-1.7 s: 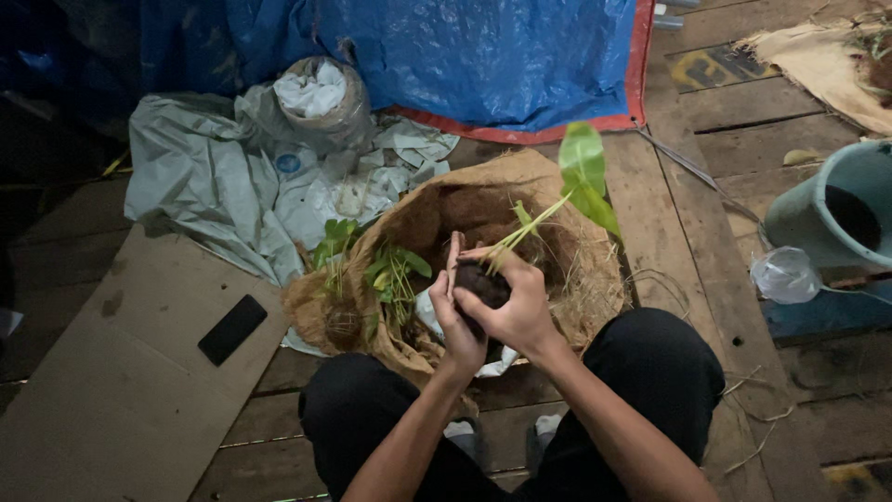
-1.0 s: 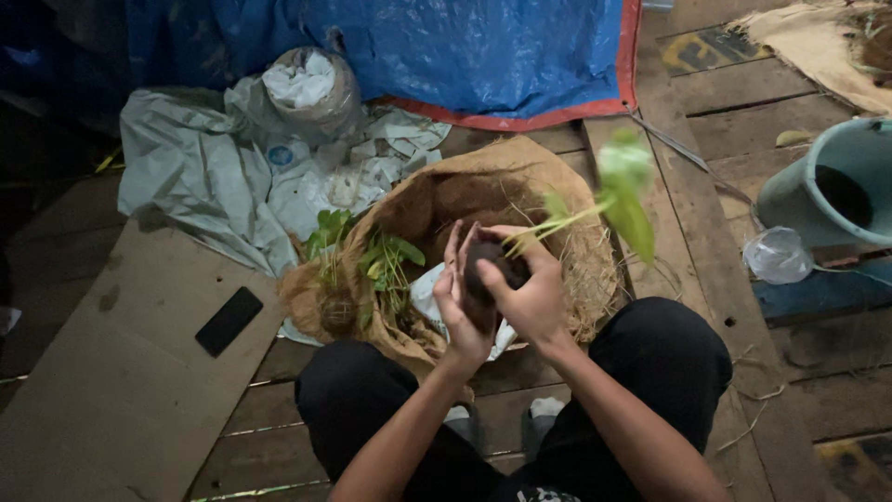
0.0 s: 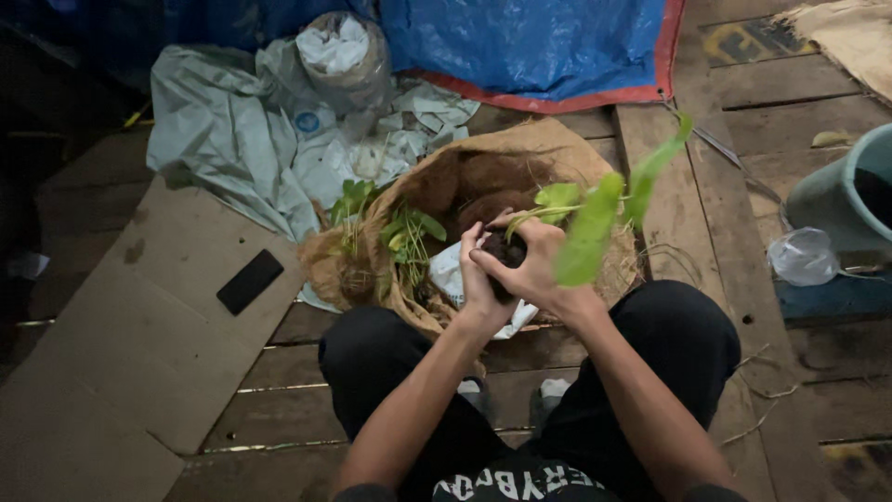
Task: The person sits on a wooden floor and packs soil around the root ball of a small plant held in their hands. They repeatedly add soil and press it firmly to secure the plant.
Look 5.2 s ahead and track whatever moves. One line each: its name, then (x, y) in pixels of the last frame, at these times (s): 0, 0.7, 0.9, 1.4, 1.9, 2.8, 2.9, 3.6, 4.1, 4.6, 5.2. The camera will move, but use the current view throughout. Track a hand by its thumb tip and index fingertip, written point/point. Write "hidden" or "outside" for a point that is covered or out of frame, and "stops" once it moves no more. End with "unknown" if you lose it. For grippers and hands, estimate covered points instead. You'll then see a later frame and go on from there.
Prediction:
small green plant with soil root ball: (503, 254) (508, 252) (506, 250) (535, 239) (526, 252) (533, 240) (530, 238) (494, 260) (506, 265) (521, 266) (541, 251)
left hand: (474, 224)/(510, 211) (478, 226)/(515, 220) (484, 227)/(522, 225) (491, 228)/(500, 208) (482, 203)/(506, 186) (496, 208)/(539, 210) (489, 212)/(531, 208) (451, 234)/(490, 223) (468, 245)/(503, 237) (479, 239)/(498, 222) (498, 230)/(526, 218)
right hand: (476, 256)/(495, 223) (484, 269)/(505, 212) (492, 269)/(507, 226) (519, 248)/(526, 222) (510, 264)/(519, 231) (517, 238)/(548, 181) (534, 226)/(558, 176) (511, 293)/(511, 228) (501, 261)/(519, 204) (500, 260)/(506, 236) (537, 232)/(534, 222)

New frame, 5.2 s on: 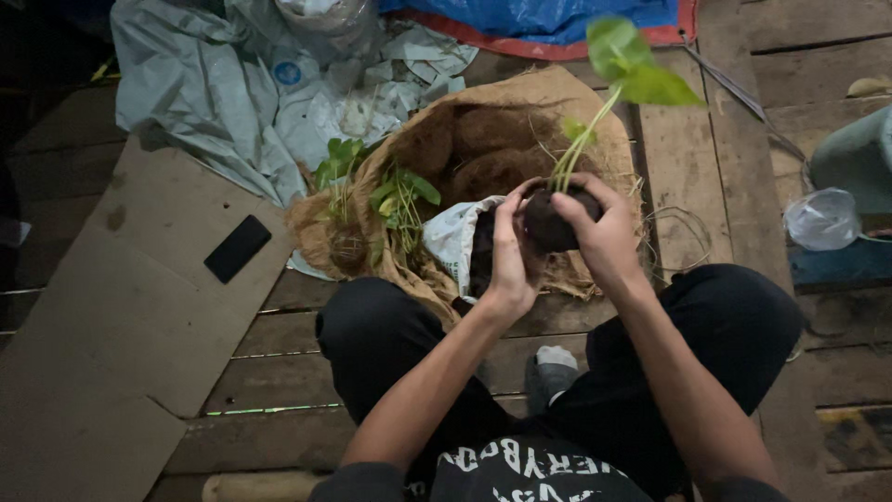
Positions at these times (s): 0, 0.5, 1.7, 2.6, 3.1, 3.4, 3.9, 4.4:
small green plant with soil root ball: (557, 219) (521, 227) (534, 231) (492, 239) (478, 236) (479, 234) (500, 215) (540, 222)
small clump of dark soil: hidden hidden hidden hidden hidden (574, 173) (532, 214) (606, 211)
left hand: (510, 194)/(542, 179) (484, 199)/(515, 194) (494, 191)/(534, 181) (457, 212)/(485, 202) (443, 211)/(477, 198) (445, 208)/(476, 194) (467, 186)/(499, 177) (509, 191)/(537, 184)
right hand: (556, 198)/(552, 186) (518, 230)/(532, 181) (513, 264)/(538, 188) (514, 277)/(516, 256) (530, 243)/(530, 238) (590, 168)/(576, 162) (528, 231)/(531, 212) (568, 219)/(576, 193)

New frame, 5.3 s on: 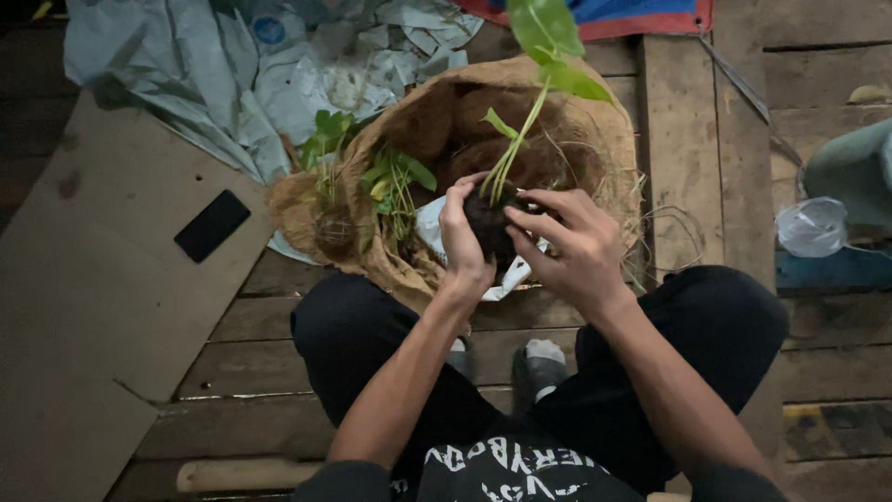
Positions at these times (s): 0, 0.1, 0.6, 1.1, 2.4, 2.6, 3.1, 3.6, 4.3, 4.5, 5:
left hand: (463, 186)/(488, 176) (454, 185)/(479, 175) (441, 192)/(461, 184) (447, 196)/(473, 185) (476, 195)/(503, 192) (475, 199)/(502, 194) (464, 195)/(494, 188) stops
right hand: (515, 231)/(512, 212) (505, 233)/(500, 214) (494, 254)/(482, 216) (492, 269)/(488, 233) (526, 248)/(536, 180) (527, 247)/(539, 179) (517, 257)/(520, 213) (518, 258)/(519, 228) (509, 264)/(506, 234) (509, 270)/(504, 236) (499, 268)/(495, 228)

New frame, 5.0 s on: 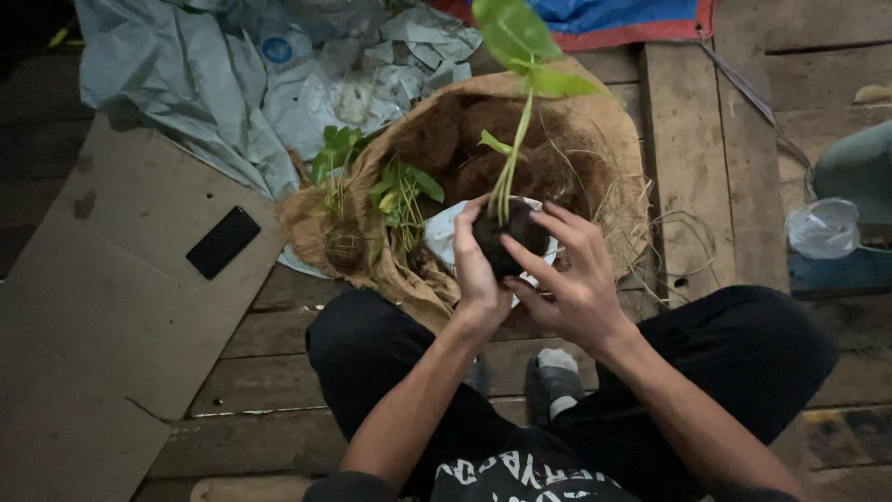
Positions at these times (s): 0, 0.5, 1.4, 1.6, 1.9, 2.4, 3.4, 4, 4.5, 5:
small green plant with soil root ball: (510, 237) (517, 235) (518, 252) (516, 246) (514, 247) (514, 248) (551, 247) (489, 219) (493, 211) (508, 225)
left hand: (469, 210)/(497, 199) (480, 206)/(505, 196) (485, 212)/(513, 204) (482, 212)/(513, 204) (480, 212)/(511, 199) (481, 213)/(511, 201) (523, 203)/(548, 170) (445, 193)/(471, 182) (456, 168)/(491, 152) (484, 183)/(518, 182)
right hand: (509, 284)/(505, 245) (526, 270)/(530, 225) (542, 276)/(541, 235) (535, 272)/(540, 227) (528, 276)/(537, 235) (523, 278)/(548, 201) (557, 225)/(540, 199) (487, 256)/(509, 180) (495, 243)/(511, 179) (543, 216)/(550, 180)

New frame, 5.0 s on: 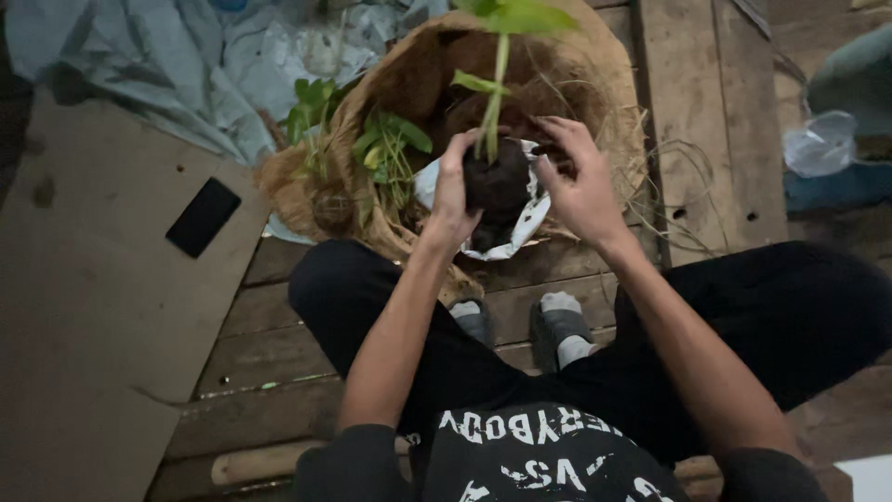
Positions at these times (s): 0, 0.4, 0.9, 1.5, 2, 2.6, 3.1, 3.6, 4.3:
small green plant with soil root ball: (496, 176) (502, 172) (486, 170) (481, 180) (480, 178) (478, 176) (467, 164) stops
left hand: (468, 133)/(504, 129) (473, 134)/(507, 128) (455, 133)/(490, 127) (446, 141)/(481, 132) (446, 140)/(481, 131) (443, 140)/(480, 132) (427, 131)/(463, 115) stops
right hand: (531, 159)/(536, 120) (533, 174)/(535, 149) (520, 195)/(525, 164) (518, 183)/(523, 165) (517, 184)/(519, 174) (518, 183)/(523, 172) (523, 173)/(516, 173) (530, 152)/(513, 143) (532, 164)/(522, 159)

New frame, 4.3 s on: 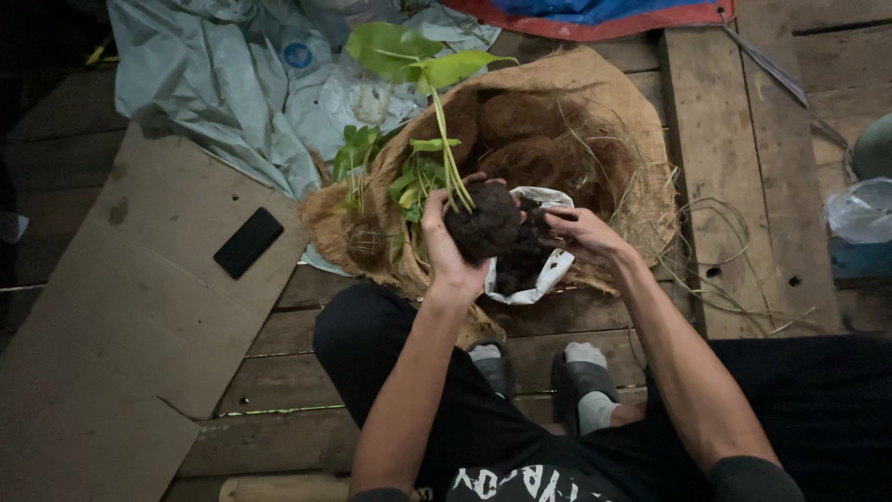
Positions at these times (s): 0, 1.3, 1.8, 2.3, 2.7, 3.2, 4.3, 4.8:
small green plant with soil root ball: (482, 220) (486, 209) (488, 221) (498, 237) (512, 247) (523, 250) stops
small clump of dark soil: hidden (567, 191) (544, 223) (570, 216) (588, 198) (569, 205) stops
left hand: (448, 188)/(483, 175) (448, 177)/(487, 166) (452, 187)/(491, 172) (468, 201)/(503, 193) (485, 210)/(521, 203) (490, 209)/(528, 202) (498, 207)/(532, 208) (504, 208)/(536, 202)
right hand: (550, 217)/(540, 211) (545, 204)/(545, 191) (520, 234)/(512, 205) (552, 222)/(547, 208) (562, 195)/(555, 180) (545, 207)/(537, 189) (551, 215)/(544, 188) (550, 215)/(544, 192)

